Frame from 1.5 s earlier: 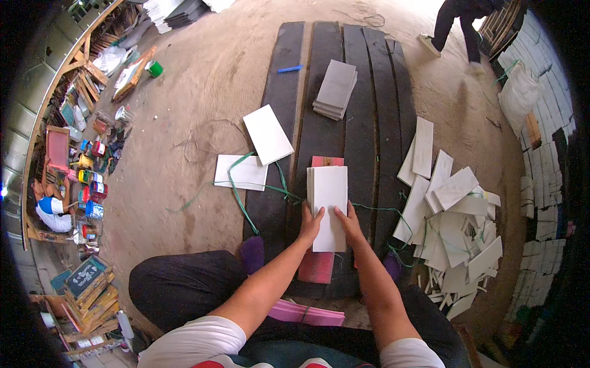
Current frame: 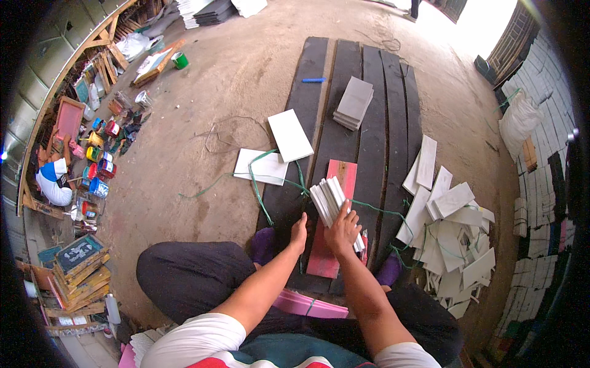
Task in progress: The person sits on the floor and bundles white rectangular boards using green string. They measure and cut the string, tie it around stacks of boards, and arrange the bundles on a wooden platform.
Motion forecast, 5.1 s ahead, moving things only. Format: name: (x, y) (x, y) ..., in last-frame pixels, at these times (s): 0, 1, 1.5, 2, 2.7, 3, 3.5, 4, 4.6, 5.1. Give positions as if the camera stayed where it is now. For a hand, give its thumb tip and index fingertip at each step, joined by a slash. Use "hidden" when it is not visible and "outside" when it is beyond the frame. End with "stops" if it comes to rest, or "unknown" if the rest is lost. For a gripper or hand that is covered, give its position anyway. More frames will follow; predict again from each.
stack of white boards: (334, 210) (311, 223) (326, 231) (328, 235) (325, 222) (333, 225) (322, 224) (314, 230) (325, 234) (336, 234)
green string: (437, 241) (437, 241) (437, 241) (437, 241) (434, 229) (420, 234) (406, 222) (394, 236) (392, 247) (392, 247)
wide white board: (449, 245) (449, 245) (449, 245) (449, 245) (449, 245) (449, 245) (449, 245) (449, 245) (449, 245) (473, 245)
left hand: (303, 210)/(305, 217) (309, 219)/(305, 210) (319, 226)/(318, 217) (323, 231)/(315, 217) (314, 219)/(312, 211) (325, 223)/(322, 212) (313, 217)/(315, 214) (309, 225)/(310, 219) (320, 231)/(313, 220) (325, 205)/(317, 196)
right hand: (331, 226)/(351, 200) (316, 226)/(327, 207) (355, 223)/(365, 219) (391, 234)/(395, 226) (399, 225)/(410, 224) (414, 242)/(422, 238) (363, 218)/(366, 220) (363, 215)/(370, 211) (436, 256)/(454, 254) (464, 250)/(464, 260)

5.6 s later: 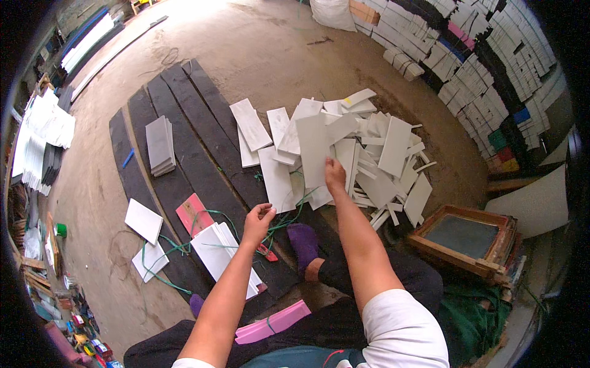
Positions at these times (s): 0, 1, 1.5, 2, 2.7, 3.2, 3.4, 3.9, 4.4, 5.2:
stack of white boards: (221, 258) (221, 258) (221, 258) (221, 258) (221, 258) (221, 258) (221, 258) (221, 258) (221, 258) (235, 265)
wide white board: (313, 152) (333, 135) (268, 171) (261, 180) (163, 252) (175, 266) (182, 264) (207, 260) (225, 265) (232, 271)
white board: (395, 146) (395, 146) (395, 146) (394, 142) (180, 281) (179, 318) (181, 329) (181, 329) hidden hidden
left hand: (273, 209)/(269, 206) (268, 221)/(265, 218) (270, 202)/(266, 191) (263, 212)/(260, 202) (171, 274)/(166, 265) (184, 285)/(181, 277) (191, 284)/(188, 275) (212, 278)/(207, 269) (211, 275)/(209, 268) (224, 275)/(217, 266)
right hand: (329, 158)/(332, 162) (348, 138)/(347, 142) (340, 153)/(348, 155) (386, 161)/(400, 168) (208, 200)/(211, 177) (198, 246)/(190, 233) (220, 231)/(219, 218) (262, 201)/(271, 198) (229, 240)/(230, 226) (237, 255)/(242, 243)

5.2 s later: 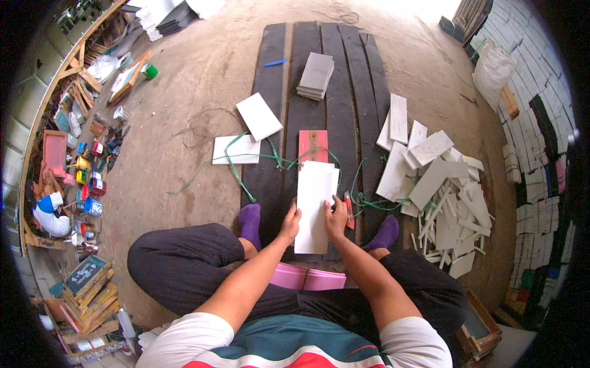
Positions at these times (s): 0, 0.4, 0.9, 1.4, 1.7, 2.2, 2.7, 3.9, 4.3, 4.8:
wide white board: (314, 210) (314, 207) (314, 202) stops
smudged white board: (398, 118) (398, 118) (398, 118) (398, 118) (398, 118) (398, 118) (423, 130) (311, 177) (304, 180) (303, 180)
left hand: (300, 209)/(297, 198) (302, 206)/(299, 195) (300, 201)/(296, 192) (306, 199)/(293, 182) (326, 201)/(326, 182) (326, 207)/(325, 189) (329, 206)/(329, 187) (301, 179)/(299, 170) (292, 181)/(293, 173) (292, 181)/(292, 173)
right hand: (326, 201)/(335, 195) (327, 198)/(334, 194) (324, 194)/(334, 187) (332, 187)/(340, 182) (364, 175)/(375, 173) (372, 148)/(385, 144) (407, 148)/(412, 144) (325, 169)/(333, 155) (320, 168)/(323, 159) (378, 179)/(398, 182)

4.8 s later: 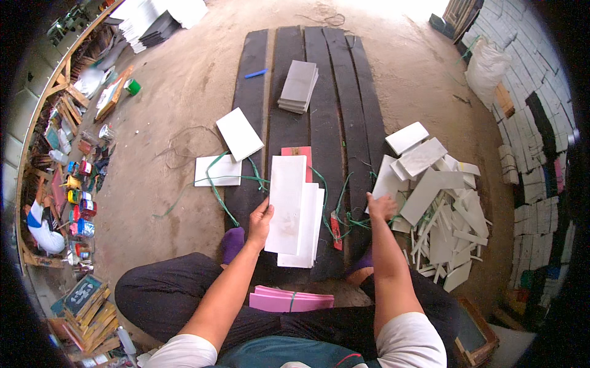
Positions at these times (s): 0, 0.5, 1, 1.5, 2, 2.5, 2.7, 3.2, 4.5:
smudged white board: (286, 204) (283, 203) (279, 201) (277, 197) (256, 194) (243, 197) (230, 211) (192, 224) (283, 172)
long white board: (384, 183) (380, 182) (383, 137) (396, 150) (402, 138) (309, 116) (254, 152) (188, 208) (305, 152)
left hand: (274, 205)/(275, 196) (272, 204)/(272, 194) (268, 206)/(267, 193) (265, 202)/(262, 187) (246, 197)/(248, 185) (231, 202)/(231, 193) (216, 211)/(227, 211) (187, 221)/(199, 223) (253, 198)/(259, 198)
right hand: (369, 195)/(390, 197) (378, 189)/(389, 191) (393, 162)/(399, 161) (410, 172)/(412, 170) (414, 157)/(419, 151) (337, 132)/(343, 123) (269, 147)/(276, 133) (206, 203)/(207, 186) (290, 178)/(304, 161)

